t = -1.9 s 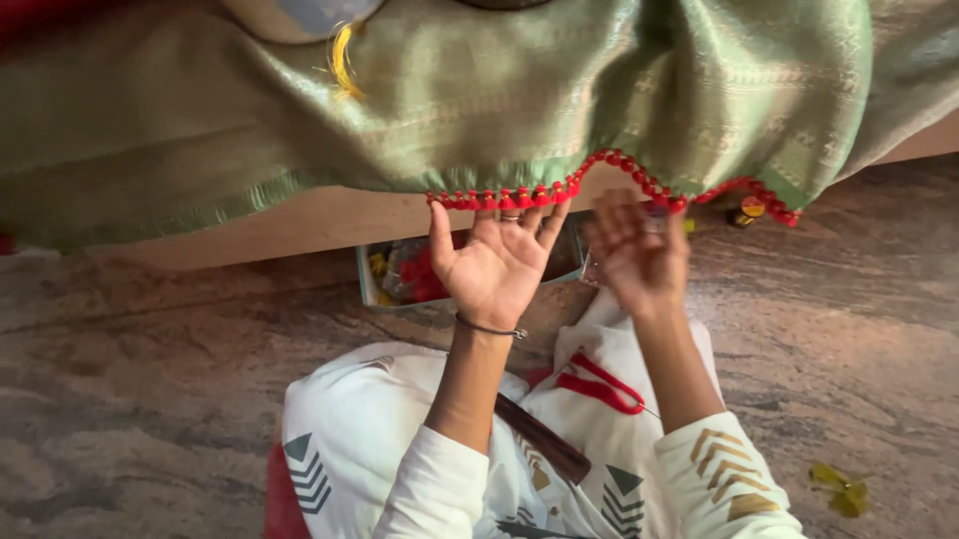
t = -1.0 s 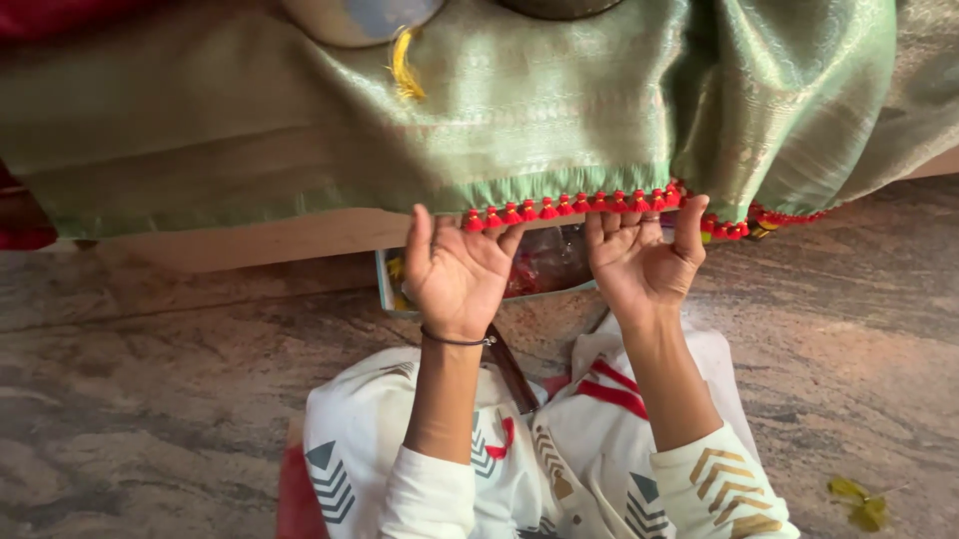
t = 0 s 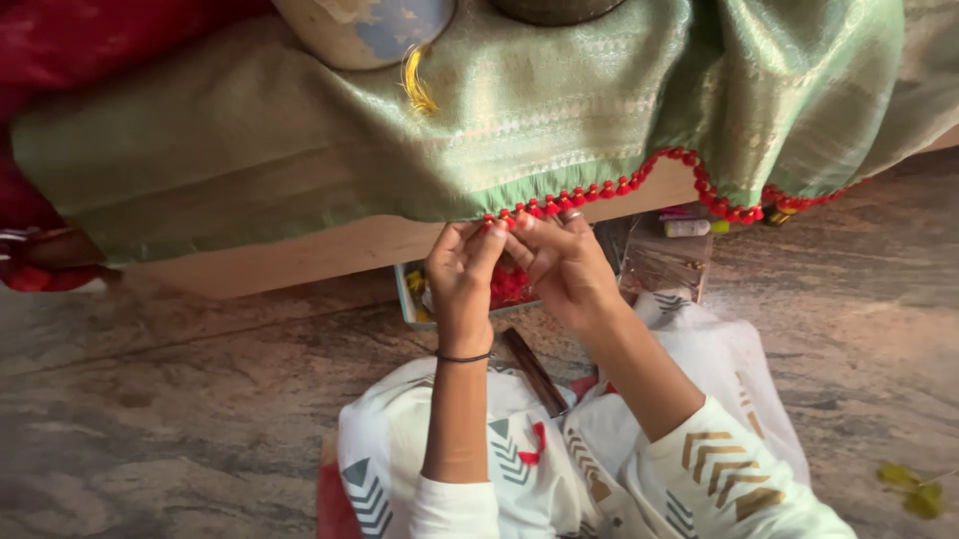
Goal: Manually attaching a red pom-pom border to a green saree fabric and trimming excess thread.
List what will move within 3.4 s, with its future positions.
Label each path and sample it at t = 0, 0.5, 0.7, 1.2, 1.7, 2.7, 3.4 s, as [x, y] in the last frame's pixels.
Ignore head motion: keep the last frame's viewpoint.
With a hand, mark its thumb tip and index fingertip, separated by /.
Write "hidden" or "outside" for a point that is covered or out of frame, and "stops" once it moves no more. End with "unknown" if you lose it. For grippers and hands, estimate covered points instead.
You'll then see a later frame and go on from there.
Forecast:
left hand: [495, 227]/[493, 217] [513, 228]/[512, 228] [475, 241]/[496, 211] [450, 224]/[462, 214] [427, 203]/[450, 180] [502, 179]/[550, 170] [484, 198]/[570, 163]
right hand: [531, 213]/[544, 201] [533, 220]/[563, 206] [574, 233]/[580, 216] [535, 200]/[494, 203] [580, 128]/[511, 131] [824, 135]/[757, 75] [816, 157]/[783, 111]

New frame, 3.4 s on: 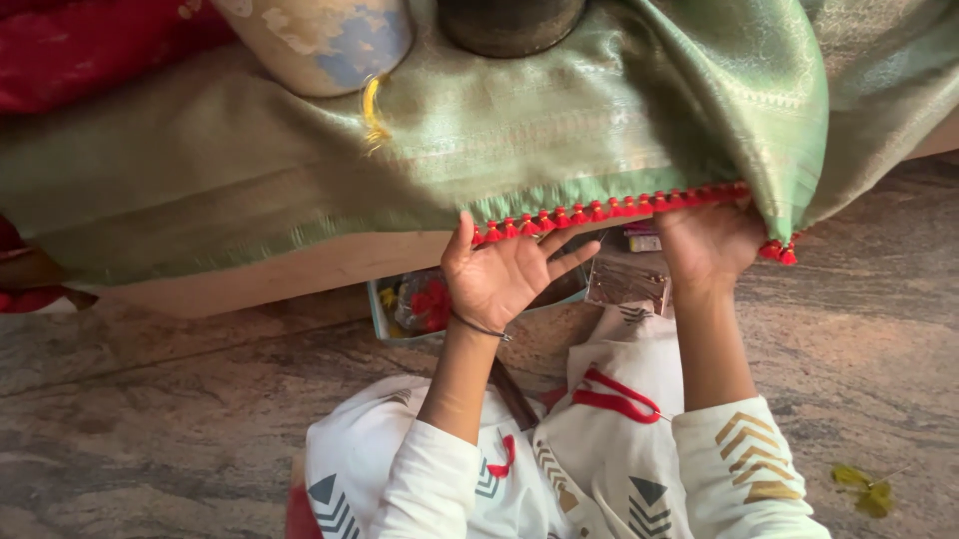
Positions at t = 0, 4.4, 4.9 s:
green saree with red pom-pom border: [517, 142] [485, 121] [485, 121]
left hand: [457, 215]/[541, 181] outside [361, 318]/[360, 316]

